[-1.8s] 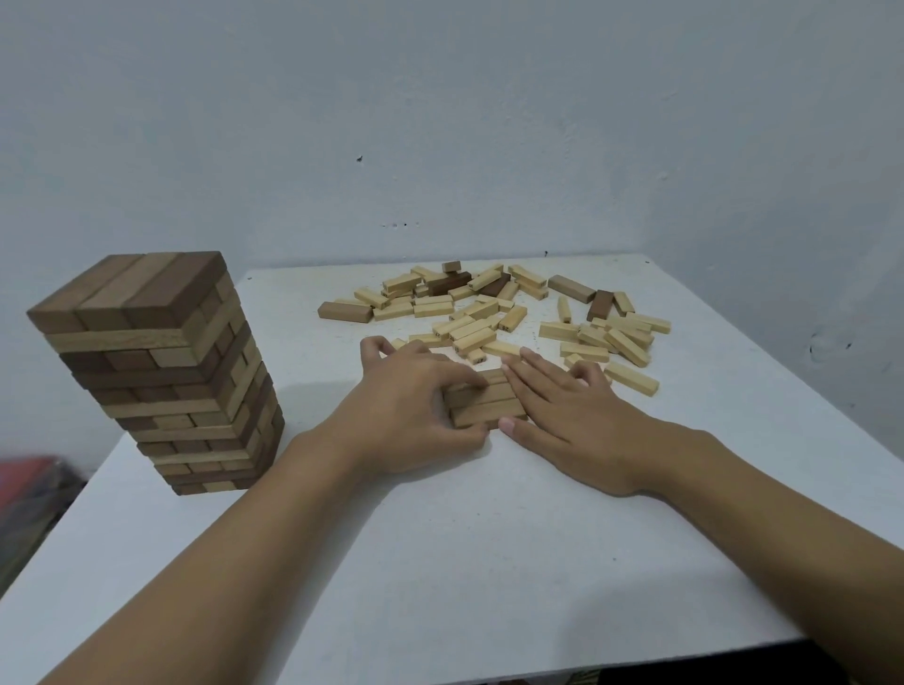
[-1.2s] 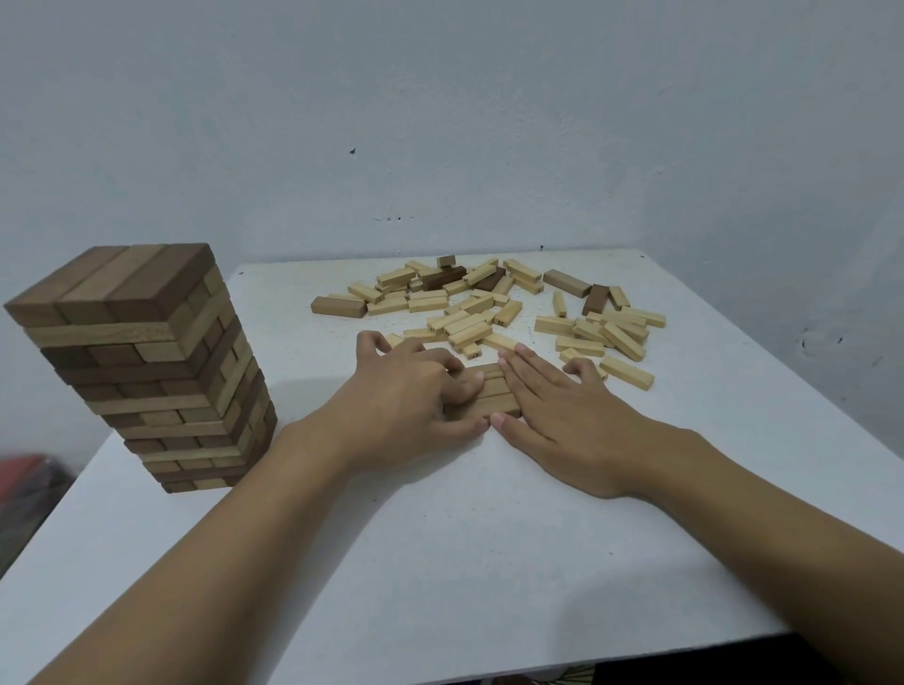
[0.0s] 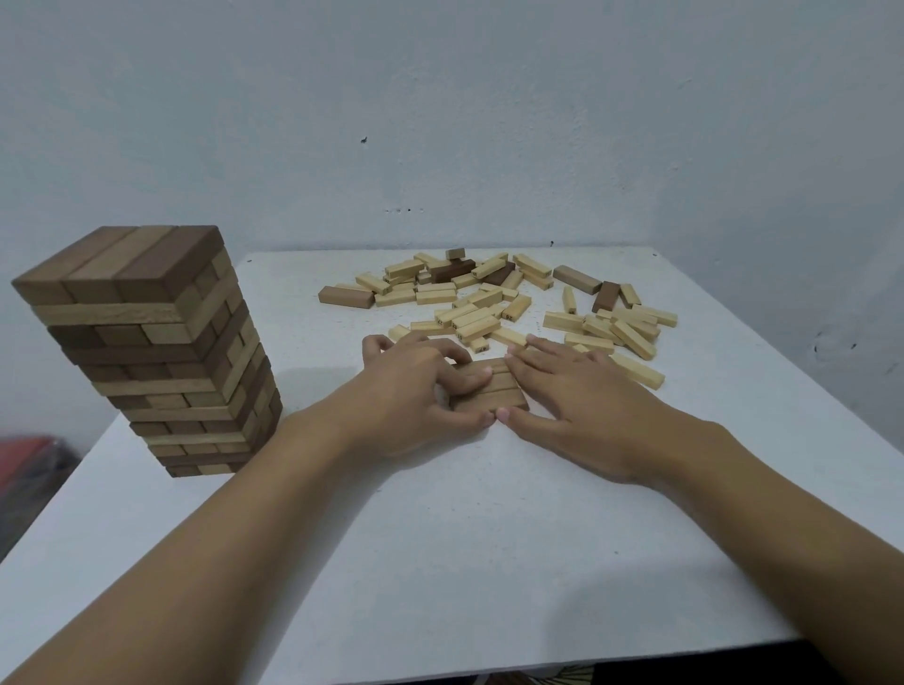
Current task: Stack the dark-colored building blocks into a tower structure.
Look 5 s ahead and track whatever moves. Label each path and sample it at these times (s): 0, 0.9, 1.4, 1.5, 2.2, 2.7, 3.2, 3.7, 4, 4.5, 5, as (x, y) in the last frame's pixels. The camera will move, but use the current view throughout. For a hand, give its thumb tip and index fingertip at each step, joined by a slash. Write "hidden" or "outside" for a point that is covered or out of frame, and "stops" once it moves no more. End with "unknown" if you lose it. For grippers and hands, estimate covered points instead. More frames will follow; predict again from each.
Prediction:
row of three brown wooden blocks: (489, 386) (506, 396) stops
left hand: (496, 410)/(499, 383) (489, 424)/(495, 336) (495, 424)/(505, 379) (497, 424)/(506, 382) (491, 422)/(501, 393) stops
right hand: (500, 405)/(498, 350) (529, 428)/(516, 377) stops

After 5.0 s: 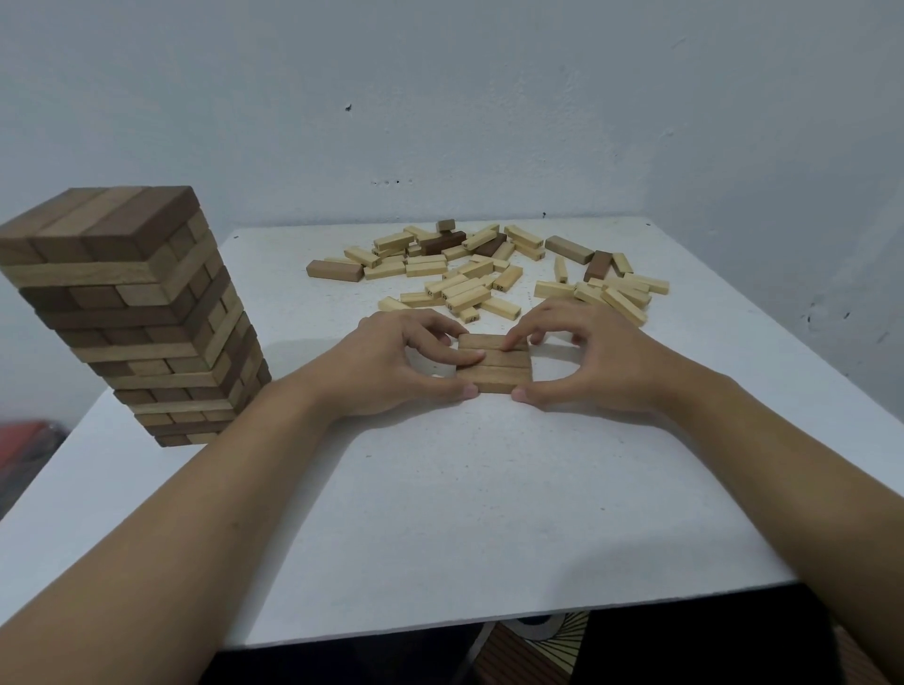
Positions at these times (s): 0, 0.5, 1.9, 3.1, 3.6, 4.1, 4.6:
row of three brown wooden blocks: (494, 362) (497, 343) (33, 147) (43, 189) (93, 195) (117, 195) (120, 194)
left hand: (480, 394)/(488, 357) (478, 379)/(472, 290) outside outside (3, 231)/(33, 165) (2, 228)/(81, 177) (21, 230)/(91, 201)
right hand: (513, 391)/(503, 347) (519, 375)/(521, 328) (89, 200)/(120, 132) (126, 180)/(172, 131) (86, 199)/(179, 139) (85, 197)/(171, 139) (87, 198)/(95, 132)

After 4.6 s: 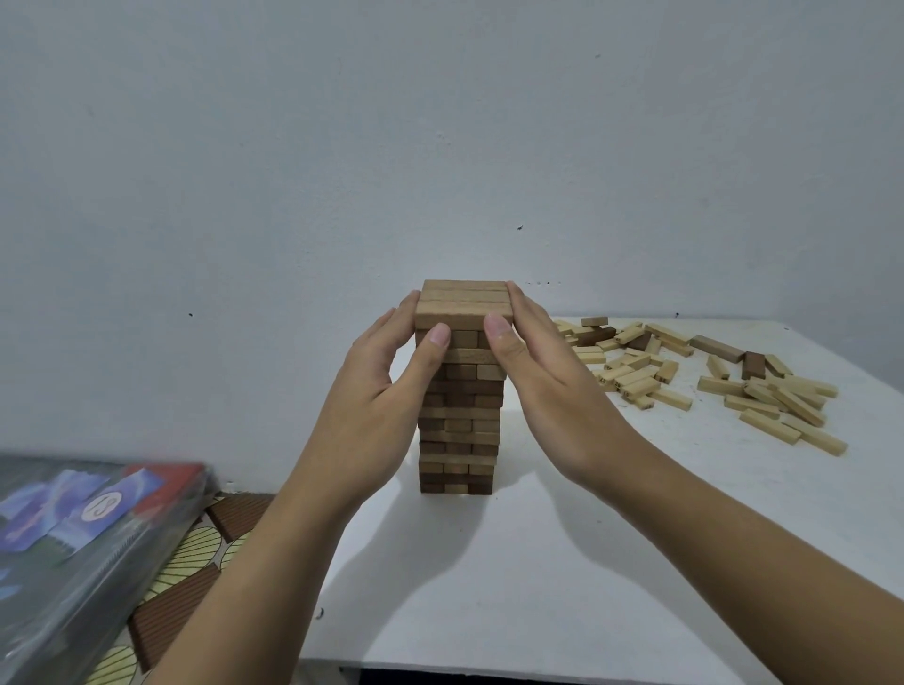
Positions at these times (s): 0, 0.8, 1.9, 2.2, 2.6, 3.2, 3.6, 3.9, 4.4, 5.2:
row of three brown wooden blocks: (465, 302) hidden (416, 312) stops
dark brown wooden block: (595, 335) (595, 335) (595, 335) (601, 336) (607, 334) (628, 336) (643, 428) (647, 440) (656, 453) (654, 448)
dark brown wooden block: (638, 340) (638, 340) (638, 340) (639, 340) (651, 332) (682, 351) (703, 446) stops
reddish-brown wooden block: (753, 366) (753, 366) (753, 366) (753, 366) (753, 366) (753, 366) (753, 366) (753, 366) (744, 382) (726, 416)
left hand: (451, 328)/(484, 310) (595, 278)/(602, 278) (600, 337)/(598, 310) (598, 336)/(596, 304) (597, 333)/(608, 302) (624, 340)/(647, 322) (667, 420)/(677, 419) (687, 429)/(690, 426) (688, 428)/(692, 434) (678, 441)/(679, 418)
right hand: (493, 310)/(487, 267) (616, 267)/(592, 281) (662, 330)/(651, 332) (635, 338)/(641, 330) (638, 337)/(646, 306) (672, 363)/(676, 334) (701, 461)/(698, 430) (714, 425)/(705, 414) (756, 348)/(750, 361) (722, 402)/(715, 415)

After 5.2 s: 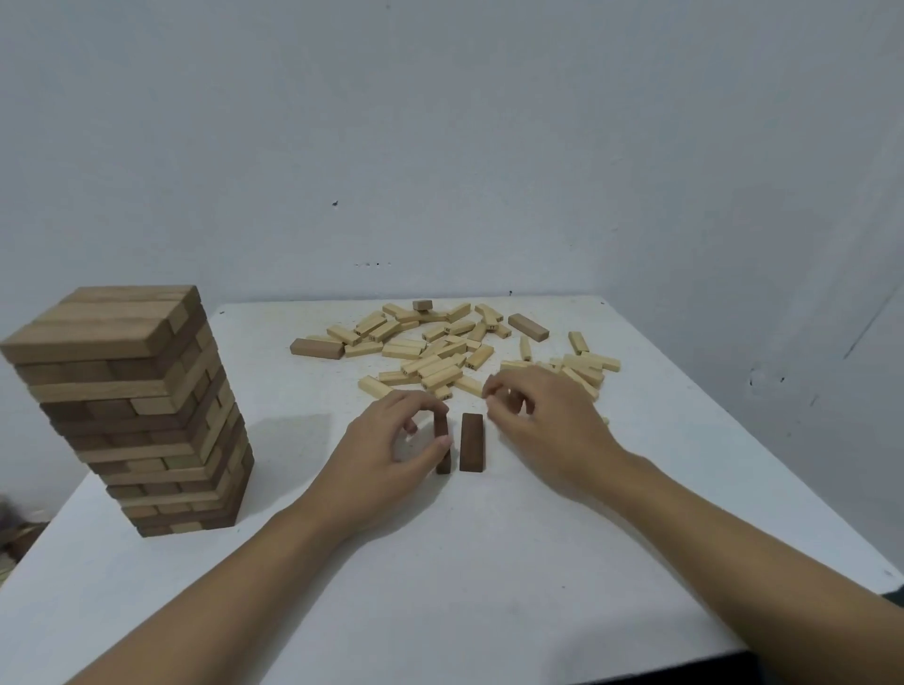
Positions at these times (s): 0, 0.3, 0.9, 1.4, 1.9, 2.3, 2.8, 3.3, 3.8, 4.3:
dark brown wooden block: (442, 442) (442, 438) (433, 441) (441, 445) (442, 444) (443, 444) (440, 452) (440, 453) (374, 357) (40, 278)
dark brown wooden block: (472, 442) (472, 442) (472, 442) (464, 443) (463, 442) (466, 443) (463, 450) (463, 453) (417, 354) (110, 277)
reddish-brown wooden block: (513, 403) (501, 438) (502, 435) (498, 444) (499, 448) (488, 442) (487, 447) (488, 448) (463, 347) (212, 274)
left hand: (447, 439)/(451, 415) (461, 468)/(456, 403) (449, 470)/(434, 428) (460, 475)/(445, 411) (460, 475)/(449, 406) (464, 474)/(455, 407) (466, 487)/(456, 415) (461, 492)/(445, 402) (412, 424)/(392, 290) (84, 369)/(66, 174)
right hand: (492, 395)/(487, 407) (488, 446)/(484, 431) (472, 463)/(466, 421) (478, 470)/(468, 420) (504, 479)/(478, 419) (473, 479)/(465, 414) (472, 480)/(465, 423) (470, 492)/(457, 430) (429, 421)/(410, 305) (126, 367)/(129, 221)

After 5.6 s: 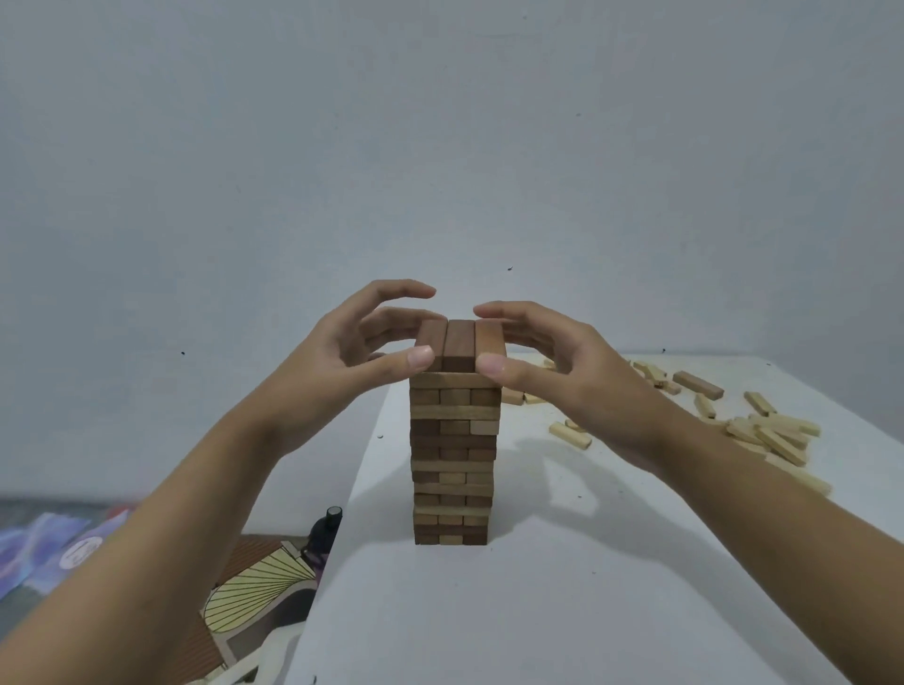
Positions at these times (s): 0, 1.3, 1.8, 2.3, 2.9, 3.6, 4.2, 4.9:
medium brown wooden block: (513, 397) (513, 397) (513, 397) (513, 397) hidden hidden (683, 416) (704, 489)
tan-brown wooden block: (598, 360) (598, 360) (598, 360) (598, 360) (598, 360) (646, 395) (706, 437) (731, 502)
left hand: (430, 354)/(431, 300) (440, 356)/(439, 293) (586, 282)/(577, 279) (693, 404)/(698, 397) (548, 386)/(527, 367) (520, 403)/(496, 361) (696, 438)/(663, 386) (706, 513)/(683, 471)
right hand: (483, 365)/(471, 319) (489, 335)/(477, 303) (610, 266)/(573, 287) (764, 367)/(754, 376) (698, 369)/(692, 365) (584, 364)/(579, 363) (697, 415)/(693, 409) (708, 382)/(699, 381)

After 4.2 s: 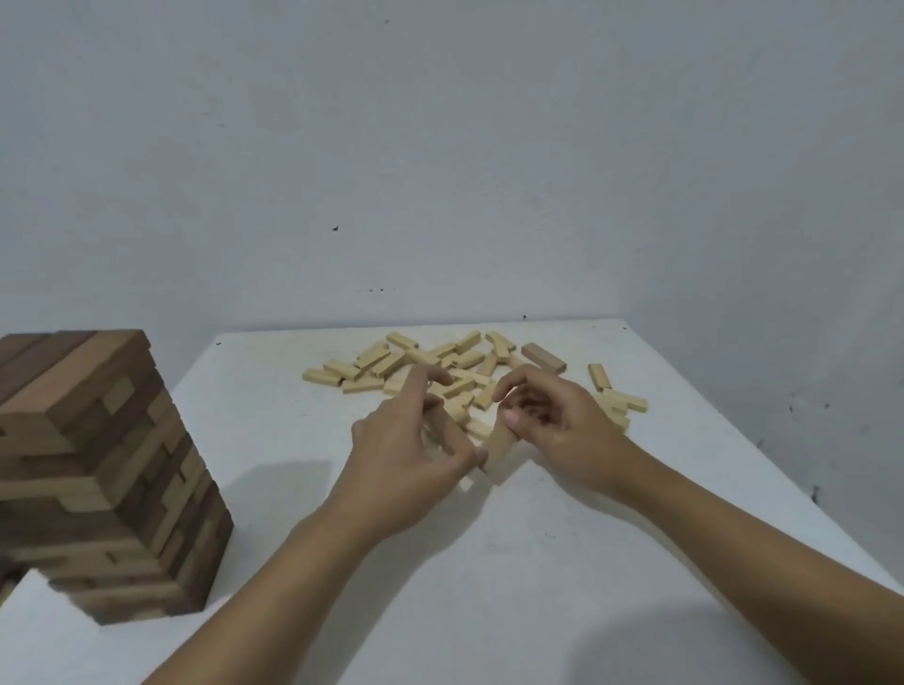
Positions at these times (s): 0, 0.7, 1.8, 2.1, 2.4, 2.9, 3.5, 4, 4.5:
medium brown wooden block: (448, 431) (452, 531) (446, 528) (432, 532) (421, 524) (423, 531) (422, 538) (425, 539) (418, 519)
tan-brown wooden block: (500, 441) (506, 525) (499, 520) (464, 509) (456, 509) (457, 509) (455, 512) (456, 515) (445, 510)
grayish-brown wooden block: (544, 357) (545, 360) (556, 416) (500, 493) (484, 503) (484, 501) (482, 501) (483, 504) (468, 512)
left hand: (488, 443)/(455, 383) (472, 544)/(465, 487) (488, 552)/(513, 507) (475, 561)/(480, 507) (462, 560)/(453, 456) (454, 552)/(451, 452) (459, 544)/(455, 457) (432, 492)/(440, 461) (451, 512)/(449, 457)
right hand: (502, 410)/(495, 405) (538, 361)/(534, 358) (522, 418)/(511, 415) (485, 488)/(483, 486) (472, 533)/(460, 476) (496, 541)/(466, 459) (492, 537)/(463, 465) (505, 503)/(473, 447) (483, 523)/(466, 445)

